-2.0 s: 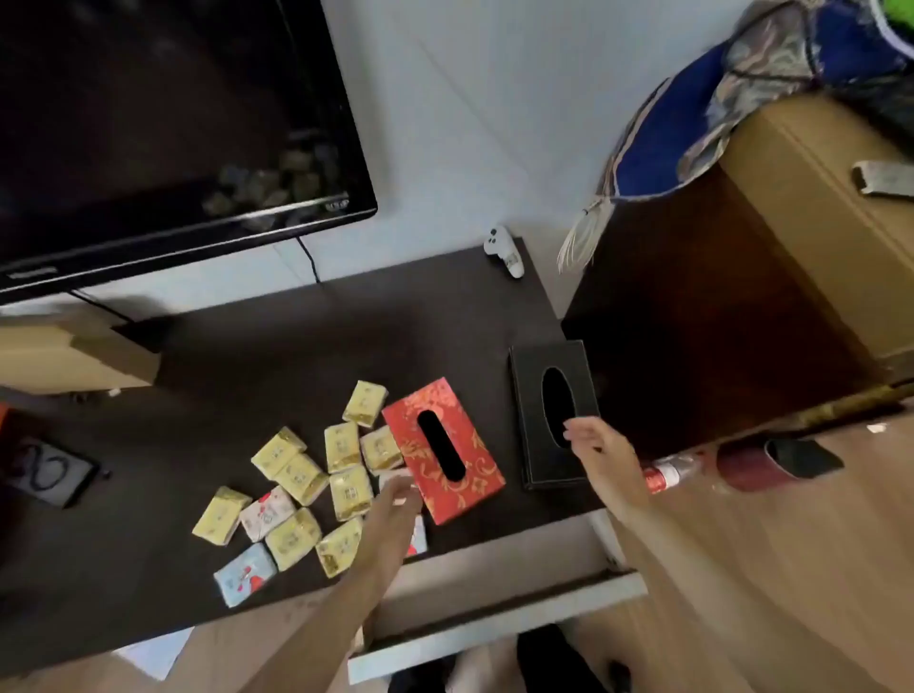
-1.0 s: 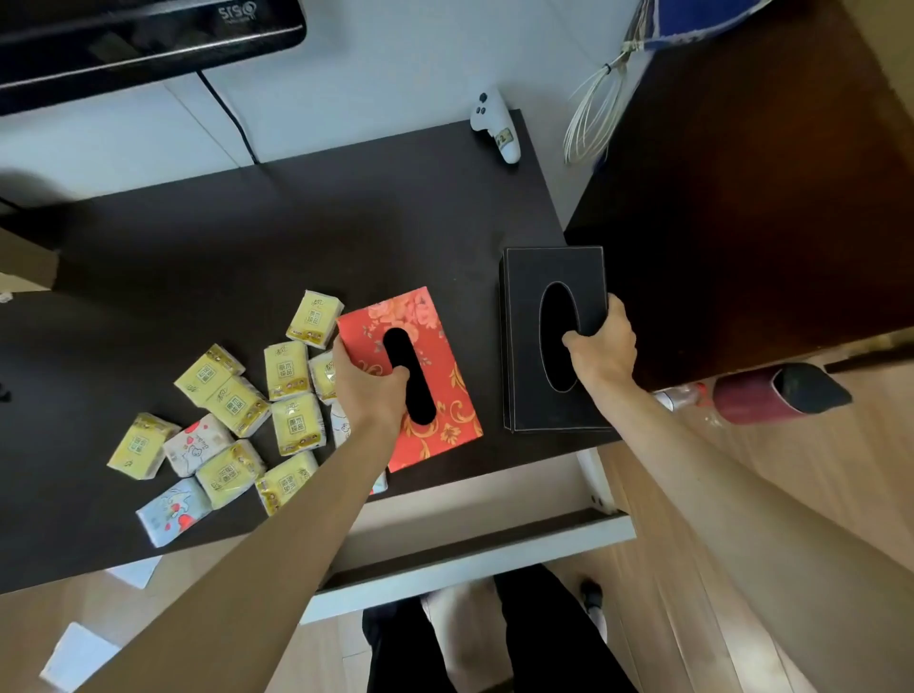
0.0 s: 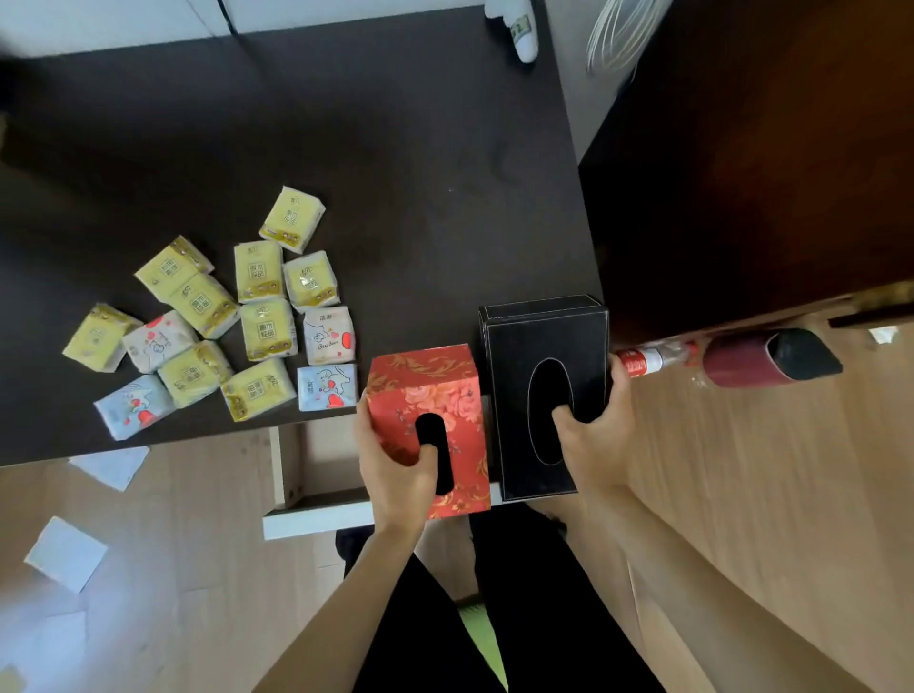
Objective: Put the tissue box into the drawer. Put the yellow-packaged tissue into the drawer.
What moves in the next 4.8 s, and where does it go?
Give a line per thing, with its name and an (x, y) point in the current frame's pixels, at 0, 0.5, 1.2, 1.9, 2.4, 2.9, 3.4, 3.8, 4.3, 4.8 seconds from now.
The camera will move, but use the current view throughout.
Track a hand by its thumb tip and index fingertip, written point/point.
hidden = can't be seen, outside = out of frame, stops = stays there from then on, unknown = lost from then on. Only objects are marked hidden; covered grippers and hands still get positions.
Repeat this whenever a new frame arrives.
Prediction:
red floral tissue box: (430, 433) (444, 511) (441, 510) (455, 510) (453, 512) (453, 505) stops
black leather tissue box: (548, 402) (555, 481) (533, 477) (532, 478) (537, 489) (496, 490) stops
yellow tissue pack: (173, 267) (173, 267) (173, 267) (173, 267) (173, 267) (173, 267) (173, 267) (186, 262) (117, 323) (306, 489)
yellow tissue pack: (258, 270) (258, 270) (258, 270) (258, 270) (258, 270) (258, 270) (258, 270) (252, 266) (219, 324) (351, 472)
left hand: (431, 431)/(371, 387) (441, 515)/(389, 458) (438, 489)/(402, 458) (448, 486)/(417, 458) (440, 482)/(403, 439) (369, 478)/(378, 462) (139, 276)/(133, 247) (197, 267)/(177, 238) (129, 320)/(114, 289) (295, 498)/(318, 463)
right hand: (556, 408)/(589, 356) (559, 477)/(587, 430) (547, 487)/(600, 449) (551, 497)/(582, 440) (531, 457)/(532, 401) (441, 426)/(424, 407) (244, 265)/(259, 247) (229, 281)/(262, 232) (205, 319)/(211, 287) (347, 471)/(341, 448)

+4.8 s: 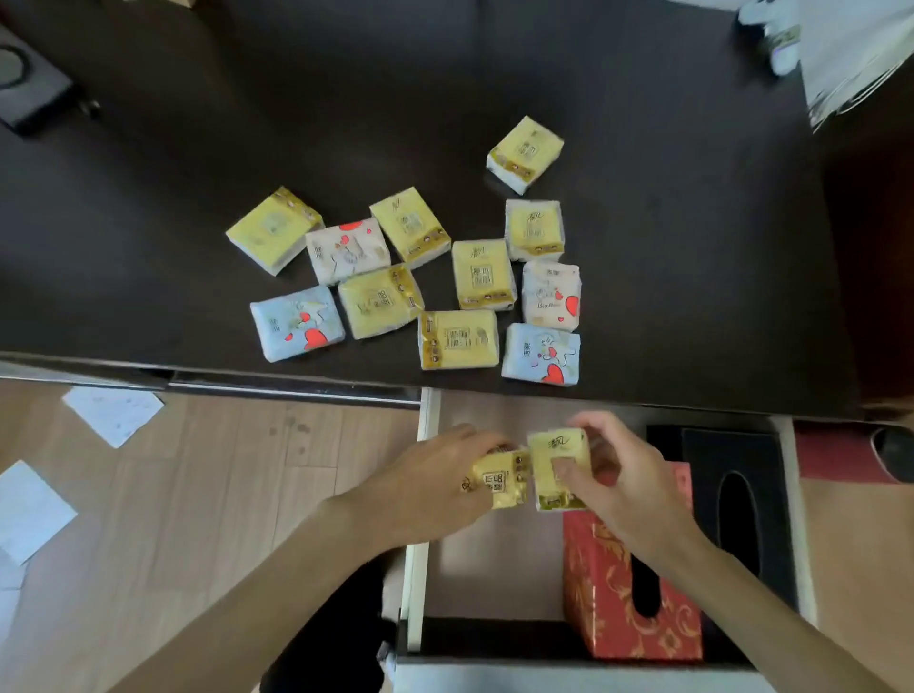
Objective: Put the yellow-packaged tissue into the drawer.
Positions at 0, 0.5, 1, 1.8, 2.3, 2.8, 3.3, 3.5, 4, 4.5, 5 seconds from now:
yellow tissue pack: (497, 479) (499, 474) (491, 472) (498, 439) stops
yellow tissue pack: (558, 469) (554, 483) (546, 464) (530, 435) (533, 441) (540, 451) stops
yellow tissue pack: (380, 300) (380, 300) (380, 300) (380, 300) (380, 300) (380, 300) (391, 294) (407, 312) (417, 338) (414, 331) (417, 374)
yellow tissue pack: (458, 339) (458, 339) (458, 339) (458, 339) (458, 339) (458, 339) (455, 328) (478, 315) (472, 302) (466, 316) (522, 403)
left hand: (490, 488)/(517, 447) (496, 459)/(523, 457) (500, 489)/(496, 424) (489, 460)/(491, 423) (495, 457)/(499, 406) (496, 432)/(495, 400) (380, 355)/(386, 317) (392, 358)/(393, 324) (393, 368)/(402, 363) (426, 378)/(416, 375) (430, 435)/(425, 421)
right hand: (553, 467)/(559, 434) (547, 473)/(559, 455) (542, 491)/(543, 422) (534, 461)/(539, 425) (536, 472)/(537, 433) (544, 445)/(539, 441) (464, 365)/(450, 331) (474, 350)/(481, 322) (454, 353)/(463, 298) (470, 387)/(459, 321) (514, 507)/(527, 435)

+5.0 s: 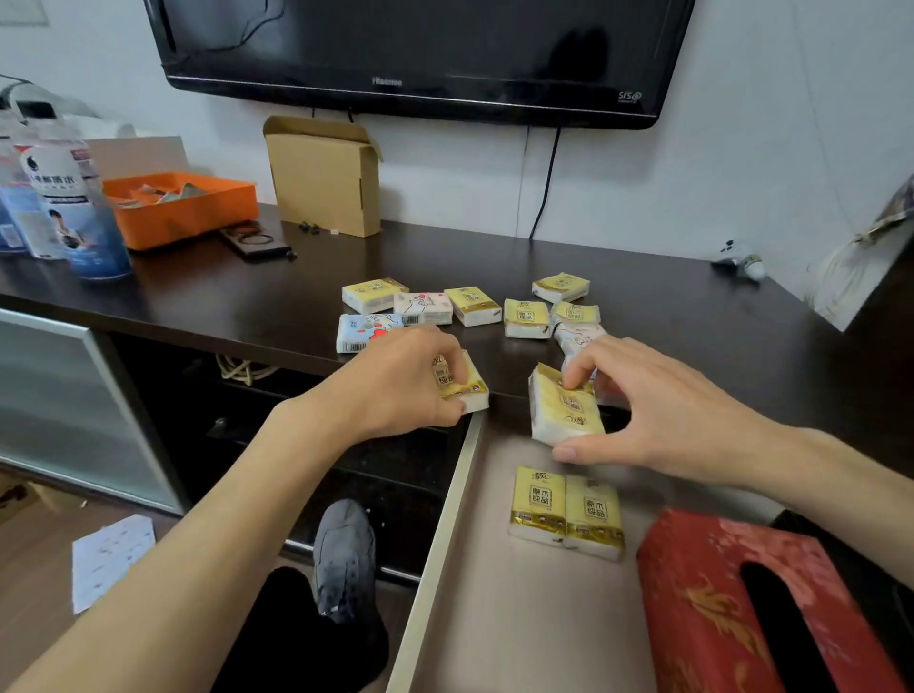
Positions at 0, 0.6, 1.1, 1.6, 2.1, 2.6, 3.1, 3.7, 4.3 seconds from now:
yellow tissue pack: (460, 381) (541, 578) (524, 597) (536, 582) stops
yellow tissue pack: (564, 407) (606, 579) (612, 604) (605, 598) stops
yellow tissue pack: (473, 304) (473, 304) (473, 304) (473, 304) (473, 304) (473, 304) (483, 302) (492, 308) (553, 605)
yellow tissue pack: (527, 317) (527, 317) (527, 317) (527, 317) (527, 317) (527, 317) (523, 317) (552, 301) (643, 617)
left hand: (465, 407)/(463, 385) (541, 624)/(562, 580) (530, 588)/(559, 503) (547, 578)/(541, 517) (564, 571)/(552, 507) (498, 347)/(501, 351) (496, 318)/(476, 276) (502, 336)/(498, 279) (577, 673)/(588, 556)
right hand: (556, 454)/(567, 391) (590, 640)/(630, 579) (607, 612)/(595, 518) (596, 626)/(622, 539) (588, 614)/(594, 527) (579, 363)/(573, 371) (522, 327)/(521, 318) (549, 332)/(552, 285) outside/(643, 612)

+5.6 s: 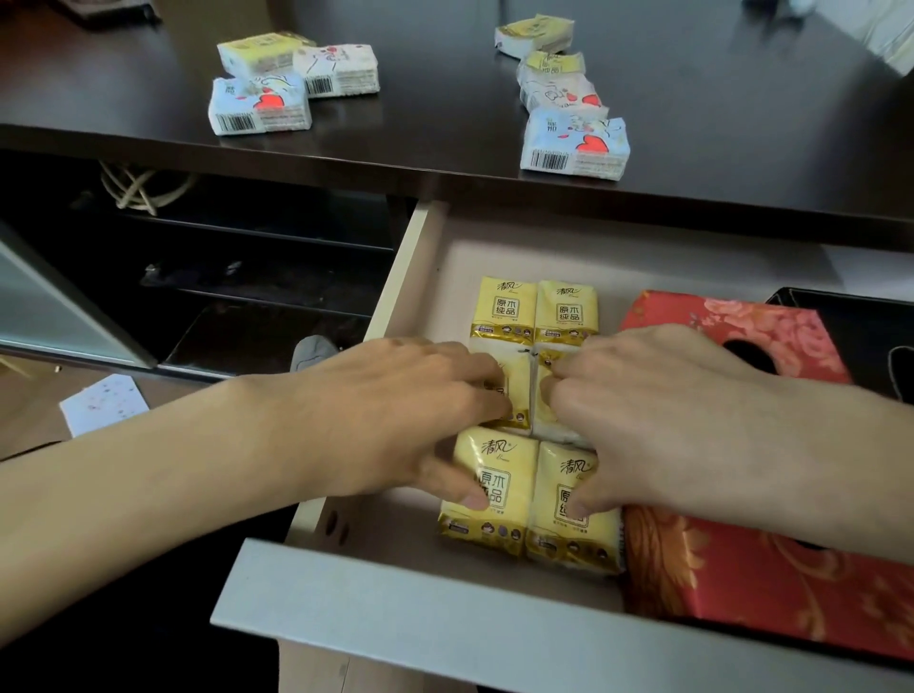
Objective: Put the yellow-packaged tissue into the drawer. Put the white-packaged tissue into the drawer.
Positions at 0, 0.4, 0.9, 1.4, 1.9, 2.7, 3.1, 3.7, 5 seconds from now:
yellow tissue pack: (534, 36) (534, 36) (534, 36) (534, 36) (534, 36) (541, 35) (535, 47) outside (512, 298)
yellow tissue pack: (551, 66) (551, 66) (551, 66) (551, 66) (551, 66) (636, 74) (633, 77) (697, 47) (585, 315)
left hand: (499, 504)/(508, 415) (501, 506)/(522, 417) (516, 370)/(513, 316) (521, 342)/(515, 316) (424, 35)/(437, 48) (524, 46)/(542, 36) (530, 72)/(530, 48) (556, 51)/outside (492, 255)/(488, 233)
right hand: (541, 512)/(559, 420) (543, 502)/(559, 426) (572, 315)/(571, 320) (583, 308)/(594, 331) (583, 13)/(555, 36) (690, 49)/(646, 72) (619, 94)/(636, 36) (672, 92)/outside (564, 282)/(570, 274)

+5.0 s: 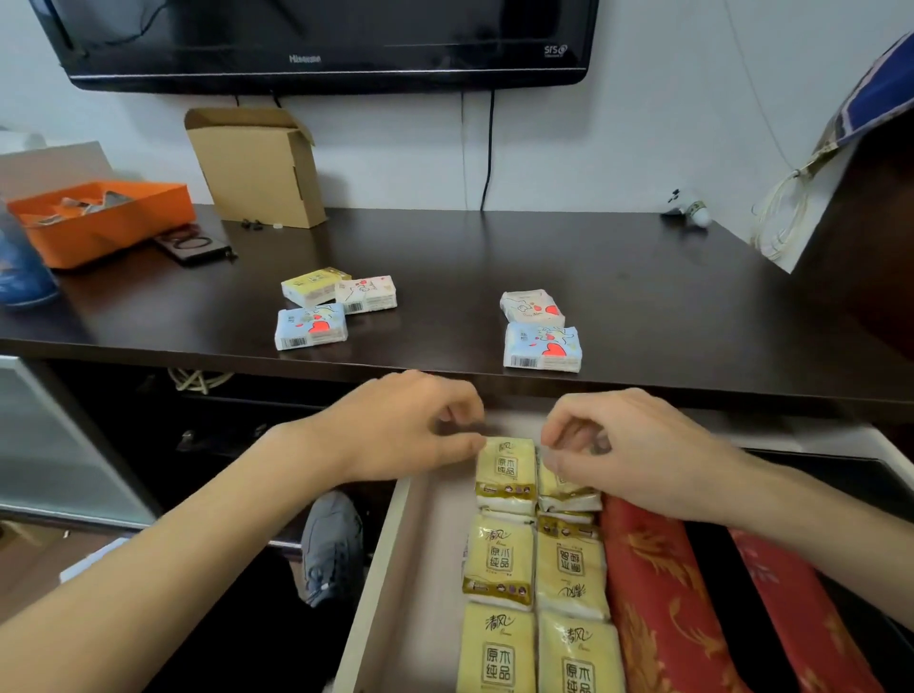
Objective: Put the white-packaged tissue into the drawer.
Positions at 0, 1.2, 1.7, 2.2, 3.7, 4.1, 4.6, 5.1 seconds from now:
yellow tissue pack: (314, 286) (367, 250) (456, 319) (449, 315) stops
pinkish-white cartoon tissue pack: (366, 294) (461, 246) (595, 309) (609, 324) (579, 561) stops
pinkish-white cartoon tissue pack: (531, 309) (531, 309) (531, 309) (538, 311) (507, 562) stops
light blue cartoon tissue pack: (311, 326) (311, 326) (311, 326) (311, 326) (311, 326) (329, 326) (350, 327) (369, 336)
light blue cartoon tissue pack: (543, 347) (543, 347) (543, 347) (543, 347) (543, 347) (529, 348) (545, 334) (561, 348)
left hand: (485, 440)/(481, 419) (384, 265)/(366, 241) (492, 274)/(454, 306) (550, 320)/(526, 304) (531, 588)/(524, 527) (391, 309)/(376, 284) (368, 353)/(344, 319) (385, 357)/(357, 331)
right hand: (542, 461)/(547, 452) (453, 264)/(464, 213) (573, 326)/(588, 285) (606, 349)/(604, 294) (551, 505)/(571, 506) (533, 360)/(517, 326) (523, 343)/(537, 320) (545, 378)/(547, 329)

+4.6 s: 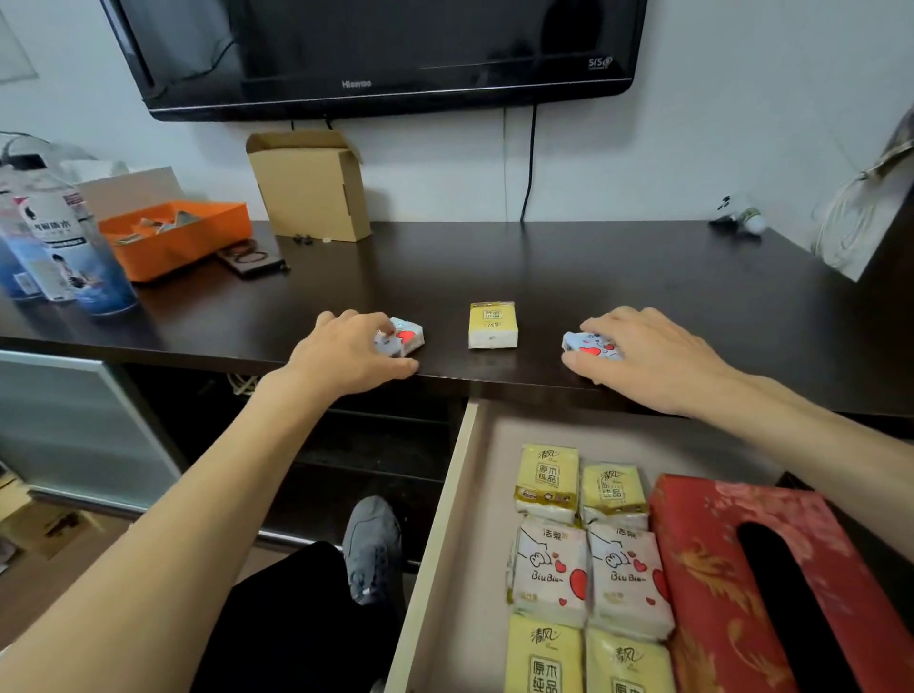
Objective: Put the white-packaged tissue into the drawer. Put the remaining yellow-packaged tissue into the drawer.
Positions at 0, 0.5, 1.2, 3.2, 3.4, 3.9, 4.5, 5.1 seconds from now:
yellow tissue pack: (493, 324) (493, 324) (493, 324) (493, 324) (493, 324) (492, 327) (593, 405) (614, 474)
light blue cartoon tissue pack: (398, 337) (418, 346) (606, 341) (555, 663) (553, 674) stops
light blue cartoon tissue pack: (591, 346) (608, 361) (697, 355) outside stops
left hand: (415, 362)/(392, 329) (432, 367)/(405, 341) (641, 338)/(586, 323) outside/(589, 596) outside/(583, 608) (473, 429)/(472, 434) (542, 497)/(555, 452) (548, 508)/(550, 481)
right hand: (569, 354)/(583, 331) (592, 390)/(594, 341) (680, 383)/(691, 337) outside/(592, 617) (616, 682)/(618, 636) (500, 350)/(494, 318) (600, 446)/(602, 395) (617, 503)/(615, 467)

